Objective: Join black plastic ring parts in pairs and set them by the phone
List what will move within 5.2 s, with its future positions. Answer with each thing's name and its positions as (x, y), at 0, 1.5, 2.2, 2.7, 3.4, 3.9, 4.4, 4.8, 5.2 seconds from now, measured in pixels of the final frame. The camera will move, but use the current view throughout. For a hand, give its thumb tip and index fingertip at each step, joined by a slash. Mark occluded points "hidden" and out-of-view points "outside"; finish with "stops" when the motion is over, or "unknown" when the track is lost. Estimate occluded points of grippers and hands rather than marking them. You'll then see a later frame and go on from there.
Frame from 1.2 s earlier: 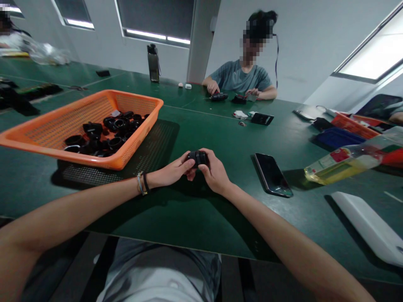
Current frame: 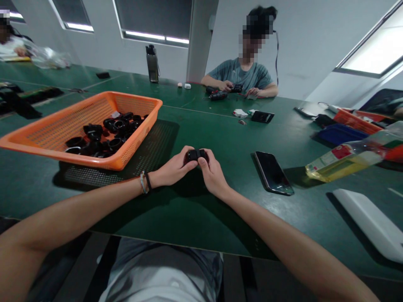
black plastic ring assembly: (201, 154) (202, 156) (204, 155) (202, 157) (207, 155) (206, 155) (207, 146) (212, 148) (237, 142)
black plastic ring part: (191, 155) hidden hidden hidden hidden hidden (197, 142) (200, 144) (205, 151)
left hand: (199, 162)/(195, 157) (194, 145)/(198, 157) (200, 142)/(201, 159) (197, 147)/(202, 159) (202, 144)/(200, 154) (203, 145)/(201, 152) (203, 141)/(200, 141) (206, 143)/(206, 139) (209, 153)/(208, 152)
right hand: (199, 156)/(196, 154) (209, 151)/(206, 158) (210, 148)/(207, 155) (206, 154)/(204, 158) (214, 149)/(211, 157) (211, 147)/(208, 156) (200, 151)/(201, 143) (206, 151)/(208, 144) (233, 143)/(240, 141)

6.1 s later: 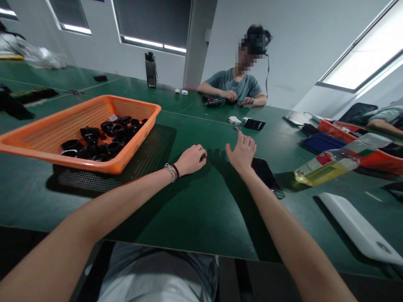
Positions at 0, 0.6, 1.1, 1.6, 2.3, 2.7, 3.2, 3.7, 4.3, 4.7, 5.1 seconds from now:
black plastic ring part: hidden hidden (128, 128) (126, 109) (193, 177) (193, 178) (193, 178) (193, 178) (193, 178) (192, 171) (190, 167)
black plastic ring part: hidden hidden hidden hidden hidden hidden (133, 125) (124, 118) (211, 158) (208, 177) (197, 165)
left hand: (204, 158)/(205, 158) (190, 139)/(186, 128) (134, 137)/(131, 127) (137, 113)/(131, 116) (196, 191)/(203, 176) (180, 129)/(183, 115) (133, 132)/(139, 129) (136, 126)/(129, 118) (213, 169)/(220, 158) (212, 185)/(215, 174) (198, 171)/(201, 162)
right hand: (228, 145)/(238, 134) (202, 159)/(199, 153) (201, 159)/(199, 153) (201, 158)/(198, 153) (206, 156)/(200, 154) stops

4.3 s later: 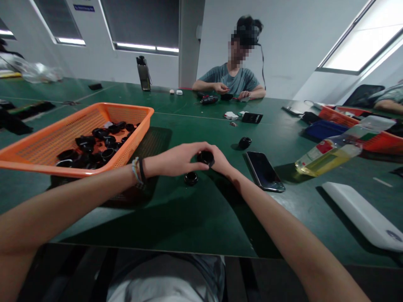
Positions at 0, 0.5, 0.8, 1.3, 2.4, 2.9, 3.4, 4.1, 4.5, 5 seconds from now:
black plastic ring part: (191, 178) (189, 171) (188, 167) (183, 158) (181, 157) (179, 154) (179, 154) (179, 153) (183, 153) (185, 155)
black plastic ring part: (205, 157) (205, 176) (194, 164) (189, 156) stops
left hand: (208, 167)/(214, 156) (210, 184)/(213, 172) (195, 171)/(198, 161) (190, 166)/(192, 148) (185, 161)/(187, 155) (182, 159)/(183, 149) (181, 160)/(184, 149) (181, 159)/(184, 149) (183, 160)/(186, 150) (185, 160)/(188, 151)
right hand: (202, 155)/(196, 153) (203, 155)/(197, 153) (203, 155)/(197, 153) (198, 159)/(192, 151) (192, 164)/(191, 154) (192, 166)/(190, 154) (192, 161)/(190, 153) (198, 157)/(198, 152) (196, 160)/(197, 153) (196, 162)/(196, 154)

